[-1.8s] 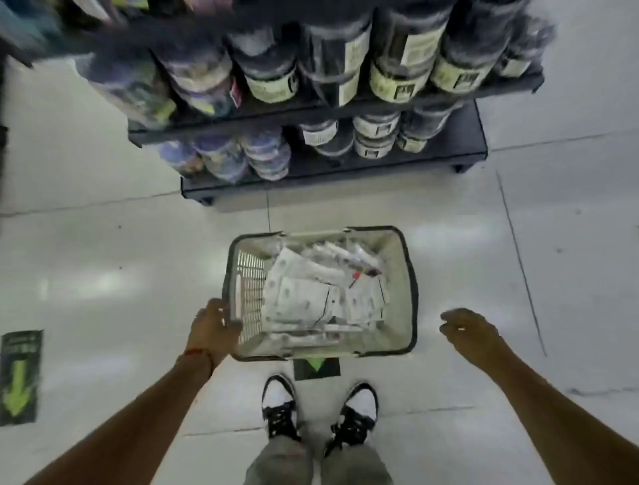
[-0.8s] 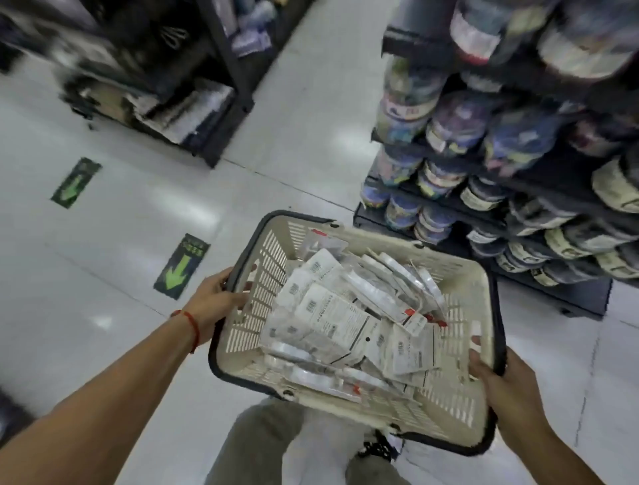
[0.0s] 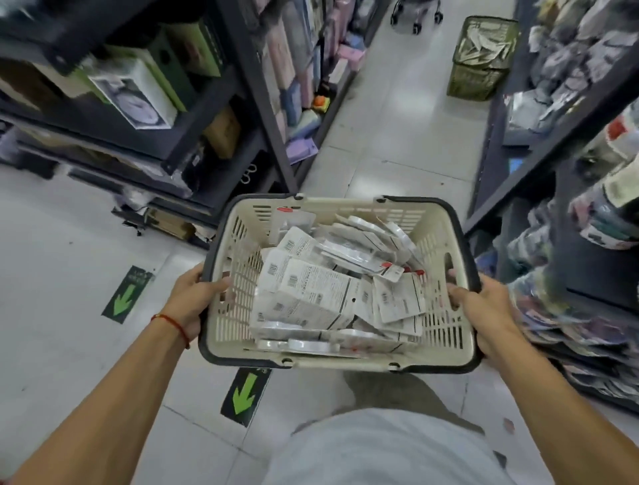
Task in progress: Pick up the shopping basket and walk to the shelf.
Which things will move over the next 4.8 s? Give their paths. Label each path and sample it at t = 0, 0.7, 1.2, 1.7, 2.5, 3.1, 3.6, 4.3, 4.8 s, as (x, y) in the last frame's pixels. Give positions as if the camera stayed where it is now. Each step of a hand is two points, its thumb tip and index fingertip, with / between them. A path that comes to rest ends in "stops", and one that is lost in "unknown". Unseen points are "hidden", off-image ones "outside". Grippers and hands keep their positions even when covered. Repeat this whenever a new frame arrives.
beige shopping basket: (339, 283) (395, 48) outside outside outside outside outside outside outside
left hand: (231, 285)/(233, 269) (318, 52)/(320, 40) outside outside outside outside outside outside outside
right hand: (449, 287)/(449, 271) (474, 60)/(479, 56) outside outside outside outside outside outside (493, 4)/(490, 14)

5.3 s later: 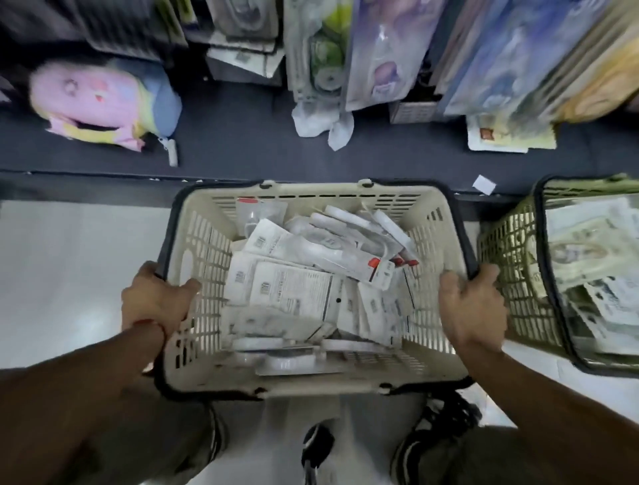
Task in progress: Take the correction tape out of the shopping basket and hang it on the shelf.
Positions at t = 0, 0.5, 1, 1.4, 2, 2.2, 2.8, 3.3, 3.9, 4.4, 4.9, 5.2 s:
beige shopping basket: (318, 290) (311, 307) stops
white correction tape pack: (339, 257) (339, 257) (337, 251) (310, 176) (257, 197) (303, 216) (268, 223) (271, 226) (247, 225) (213, 221) (220, 191) (217, 86)
white correction tape pack: hidden hidden hidden hidden (350, 224) (332, 231) hidden hidden hidden hidden hidden hidden
white correction tape pack: hidden hidden hidden hidden hidden hidden (374, 228) (358, 227) (283, 236) (251, 234) (262, 214) (271, 100)
white correction tape pack: hidden hidden hidden hidden hidden hidden hidden hidden hidden (332, 263) (365, 219) (381, 112)
left hand: (194, 279)/(171, 279) (255, 260)/(227, 225) (319, 262)/(318, 220) (294, 205)/(301, 186) (247, 222)/(250, 202) (286, 243)/(291, 214) (269, 250)/(264, 225) (269, 248)/(272, 231) (285, 262)/(276, 232) (254, 255)/(240, 228) (264, 236)/(244, 204) (252, 129)/(248, 71)
right hand: (453, 272)/(470, 278) (432, 247)/(427, 228) (385, 200)/(391, 202) (368, 166)/(364, 182) (384, 190)/(379, 201) (358, 205)/(350, 211) (369, 233)/(382, 217) (389, 216)/(364, 209) (317, 250)/(317, 218) (360, 262)/(358, 247) (409, 208)/(391, 162) (409, 4)/outside

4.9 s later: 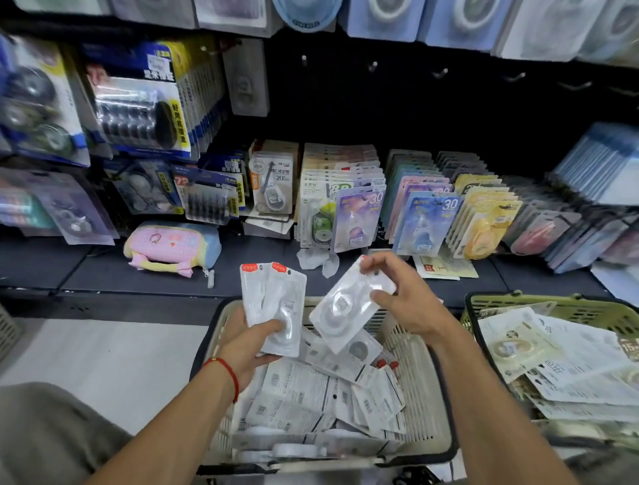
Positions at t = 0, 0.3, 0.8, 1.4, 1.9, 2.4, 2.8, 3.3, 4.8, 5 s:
white correction tape pack: (254, 298) (273, 236) (229, 133) (201, 132) (193, 130) (226, 143) (234, 149) (236, 148) (309, 116) (305, 107)
white correction tape pack: hidden hidden hidden hidden hidden hidden hidden hidden (238, 146) (255, 142)
white correction tape pack: (284, 310) (302, 243) (251, 140) (245, 145) (241, 141) (276, 144) (315, 112) (309, 107) hidden hidden
white correction tape pack: (351, 303) (354, 247) (286, 151) (314, 107) (304, 93) (304, 93) (304, 93) hidden hidden hidden
left hand: (286, 323)/(273, 303) (299, 253)/(294, 232) (281, 155)/(263, 132) (250, 152)/(227, 133) (247, 147)/(222, 126) (246, 140)/(239, 134) (240, 146)/(232, 135) (241, 154)/(235, 131) (240, 157)/(231, 135) (250, 156)/(237, 137)
right hand: (376, 300)/(362, 272) (360, 213)/(356, 182) (308, 138)/(314, 147) (326, 124)/(326, 134) (315, 152)/(327, 157) (283, 157)/(285, 160) (321, 120)/(322, 123) (317, 159)/(332, 165) (319, 119)/(321, 128) (309, 144)/(319, 152)

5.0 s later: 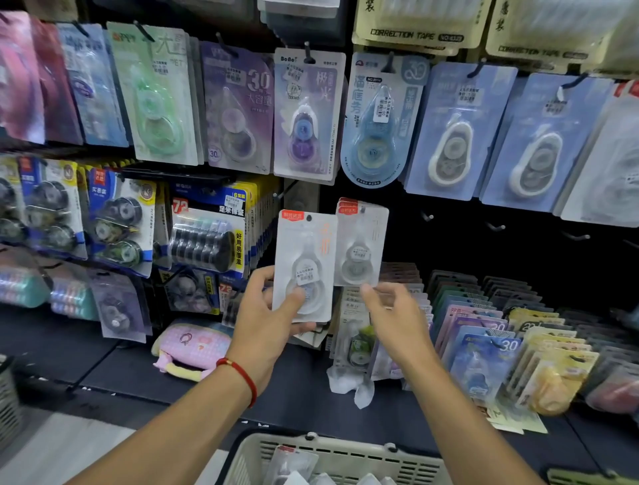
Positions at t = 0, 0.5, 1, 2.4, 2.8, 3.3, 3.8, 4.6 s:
white correction tape pack: (305, 266) (358, 255) (354, 242) stops
left hand: (302, 291)/(292, 273) (331, 314)/(333, 268) (323, 321)/(326, 275) outside/(341, 470) outside outside outside outside
right hand: (361, 282)/(369, 286) (364, 273)/(363, 268) (359, 292)/(372, 257) outside outside outside outside outside

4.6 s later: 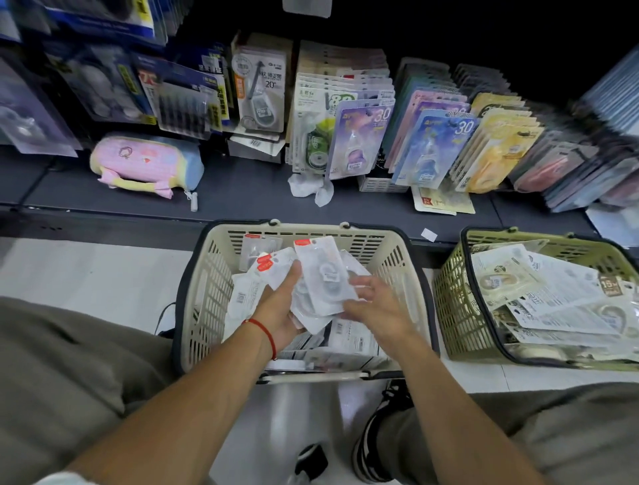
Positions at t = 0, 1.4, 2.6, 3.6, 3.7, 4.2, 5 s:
white correction tape pack: (272, 272) outside outside hidden hidden outside outside
white correction tape pack: (290, 285) (279, 101) outside (191, 9) (196, 9) outside outside
white correction tape pack: (306, 308) (298, 108) (248, 24) outside outside outside hidden
white correction tape pack: (326, 275) (333, 100) outside hidden hidden hidden hidden
left hand: (304, 267)/(315, 271) (307, 115)/(281, 81) (242, 15)/(220, 0) (216, 45)/(190, 3) (219, 52)/(191, 3) (242, 31)/(210, 0) (240, 37)/(224, 6)
right hand: (341, 309)/(346, 284) (346, 119)/(337, 120) (253, 49)/(264, 34) outside (316, 32)/(338, 32) (271, 31)/(282, 9) (284, 19)/(285, 24)

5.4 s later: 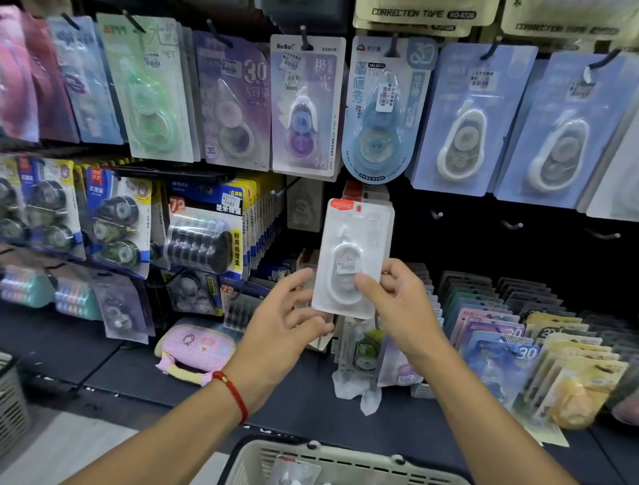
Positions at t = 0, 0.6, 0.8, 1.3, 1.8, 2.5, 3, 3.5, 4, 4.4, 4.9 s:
white correction tape pack: (352, 257) (343, 257) (336, 248) (336, 222) (335, 226) (374, 324) stops
left hand: (325, 328)/(315, 276) (321, 327)/(329, 277) (302, 315)/(307, 271) (254, 287)/(242, 233) (235, 304)/(238, 255) outside outside outside outside outside outside
right hand: (355, 274)/(360, 269) (365, 272)/(379, 265) (351, 295)/(358, 256) (349, 262)/(347, 224) (361, 275)/(356, 247) outside outside outside outside outside outside

